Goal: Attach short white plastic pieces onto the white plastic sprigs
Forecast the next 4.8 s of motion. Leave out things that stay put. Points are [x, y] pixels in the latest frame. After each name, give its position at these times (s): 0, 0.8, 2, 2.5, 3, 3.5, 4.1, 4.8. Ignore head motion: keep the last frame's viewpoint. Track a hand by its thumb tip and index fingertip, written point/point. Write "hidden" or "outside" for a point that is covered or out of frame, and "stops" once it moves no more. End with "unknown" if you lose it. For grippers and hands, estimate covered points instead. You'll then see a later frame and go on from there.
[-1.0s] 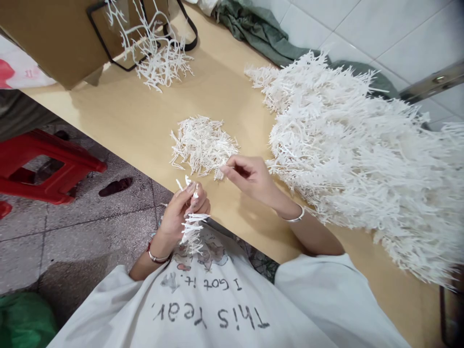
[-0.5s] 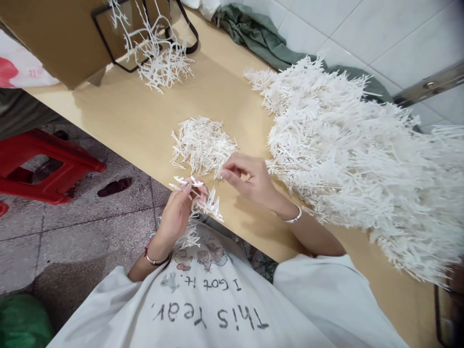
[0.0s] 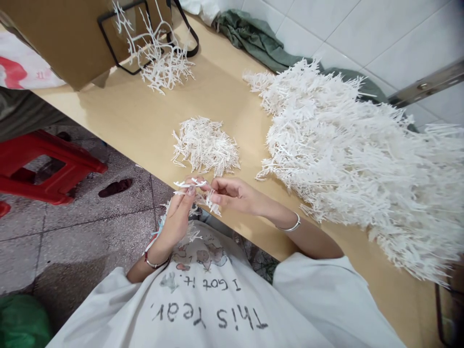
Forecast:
white branched plastic sprig: [197, 196] [205, 202] [200, 199] [199, 197] [201, 203] [189, 193] [193, 196] [186, 204]
left hand: [195, 187]/[207, 188] [221, 207]/[216, 204] [206, 191]/[204, 195] [208, 192]/[207, 197] [207, 187]/[207, 194] [193, 180]/[195, 188] [198, 184]/[200, 190] [205, 201]/[203, 204]
right hand: [208, 198]/[217, 201] [214, 188]/[229, 201] [214, 152]/[233, 160] [210, 190]/[223, 198] [228, 167]/[240, 187] [217, 156]/[211, 150] [208, 203]/[214, 197] [206, 199]/[211, 205]

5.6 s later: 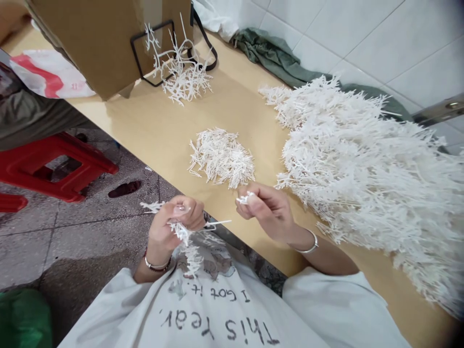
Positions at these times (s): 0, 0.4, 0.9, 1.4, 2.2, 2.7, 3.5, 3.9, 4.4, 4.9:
white branched plastic sprig: [183, 230] [192, 211] [198, 213] [198, 215] [201, 223] [208, 218] [213, 217] [217, 227] [215, 224] [209, 213]
short white plastic piece: [245, 198] [236, 161] hidden hidden hidden hidden hidden hidden hidden hidden
left hand: [194, 208]/[180, 223] [185, 185]/[201, 199] [186, 182]/[204, 197] [194, 185]/[213, 185] [214, 207]/[210, 219] [218, 204]/[215, 218] [224, 201]/[216, 217] [229, 207]/[218, 221] [224, 202]/[212, 218] [218, 194]/[212, 210]
right hand: [243, 197]/[249, 211] [233, 159]/[244, 165] [234, 165]/[238, 161] [207, 211]/[208, 208] [212, 206]/[218, 216] [224, 206]/[229, 214] [228, 206]/[239, 217] [232, 211]/[245, 223] [235, 203]/[247, 215] [234, 170]/[250, 182]

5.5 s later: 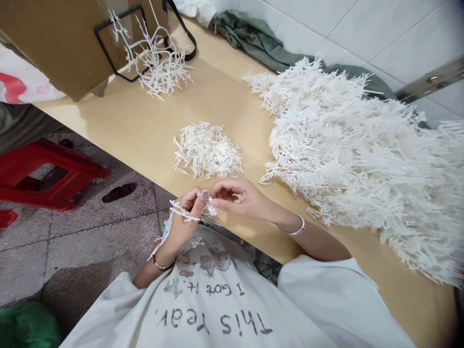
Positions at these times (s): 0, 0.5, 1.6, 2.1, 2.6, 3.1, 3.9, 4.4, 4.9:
white branched plastic sprig: [197, 210] [201, 214] [202, 208] [199, 207] [200, 206] [203, 211] [213, 208] [215, 207] [199, 209]
left hand: [207, 194]/[203, 210] [213, 199]/[207, 212] [211, 192]/[209, 207] [212, 190]/[206, 204] [217, 198]/[211, 208] [218, 210]/[212, 214] [218, 195]/[211, 204] [221, 193]/[210, 206] [218, 201]/[213, 210]
right hand: [209, 205]/[213, 204] [213, 206]/[224, 209] [216, 205]/[220, 201] [220, 209]/[221, 220] [223, 198]/[225, 211] [223, 206]/[233, 218] [226, 198]/[236, 211] [231, 195]/[241, 212] [225, 196]/[230, 215]

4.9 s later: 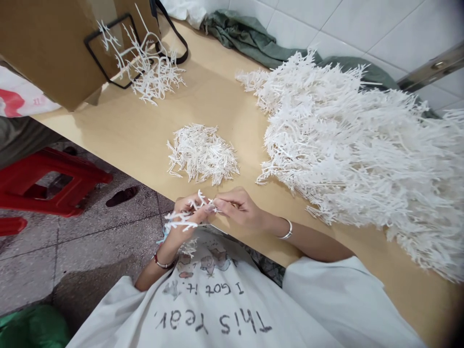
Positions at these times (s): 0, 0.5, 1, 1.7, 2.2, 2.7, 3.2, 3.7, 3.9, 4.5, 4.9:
white branched plastic sprig: [191, 213] [195, 211] [200, 211] [190, 203] [193, 207] [197, 203] [187, 204] [188, 205] stops
left hand: [210, 204]/[206, 213] [212, 206]/[205, 220] [210, 199]/[203, 207] [199, 189]/[201, 203] [211, 197]/[206, 212] [205, 187]/[197, 204] [201, 188]/[198, 207] [204, 191]/[202, 211] [208, 194]/[205, 207] [189, 179]/[184, 197] [182, 178]/[190, 194]
right hand: [216, 200]/[223, 218] [218, 209]/[222, 217] [217, 203]/[225, 212] [220, 174]/[227, 172] [216, 206]/[225, 211] [222, 199]/[228, 208] [218, 174]/[224, 174] [210, 204]/[217, 210] [211, 203]/[222, 212] [220, 182]/[223, 189] [219, 160]/[227, 157]

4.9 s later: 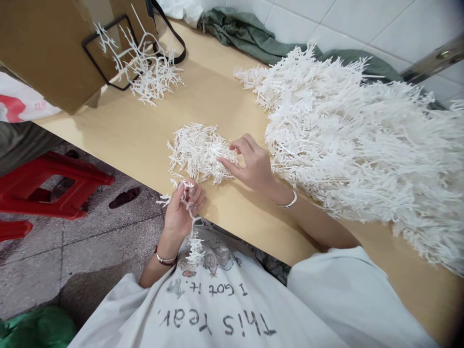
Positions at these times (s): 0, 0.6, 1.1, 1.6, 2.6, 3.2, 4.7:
white branched plastic sprig: [188, 208] [169, 241] [176, 235] [197, 221] [205, 233] [205, 249] [194, 228]
left hand: [183, 178]/[191, 194] [135, 181]/[138, 202] [131, 206]/[193, 195] [202, 214]/[205, 200] [160, 237]/[164, 196] [199, 249]/[207, 233] [201, 216]/[198, 233]
right hand: [219, 159]/[228, 155] [186, 245]/[185, 240] [200, 221]/[201, 232] [216, 199]/[209, 220] [231, 202]/[220, 190] [195, 221]/[191, 207] [207, 214]/[207, 220]

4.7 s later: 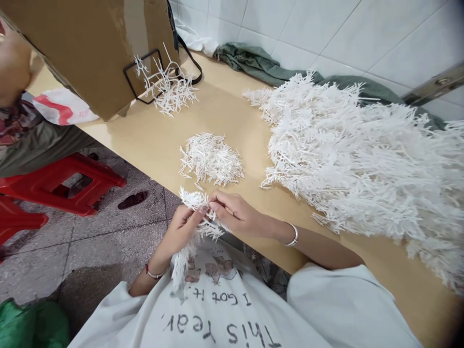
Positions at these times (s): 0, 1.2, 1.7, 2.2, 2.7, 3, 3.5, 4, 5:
white branched plastic sprig: [199, 218] [204, 223] [209, 218] [219, 218] [212, 214] [206, 210] [209, 211] [210, 207] [215, 211]
left hand: [206, 208]/[202, 225] [212, 213]/[217, 230] [212, 196]/[209, 216] [221, 190]/[206, 212] [212, 189]/[201, 210] [207, 185]/[198, 206] [214, 187]/[210, 204] [222, 190]/[217, 209] [219, 193]/[204, 208]
right hand: [211, 206]/[211, 213] [212, 206]/[215, 224] [218, 196]/[226, 212] [234, 188]/[236, 205] [230, 182]/[235, 199] [225, 168]/[239, 180] [218, 190]/[232, 198] [223, 186]/[234, 201] [225, 177]/[239, 187]

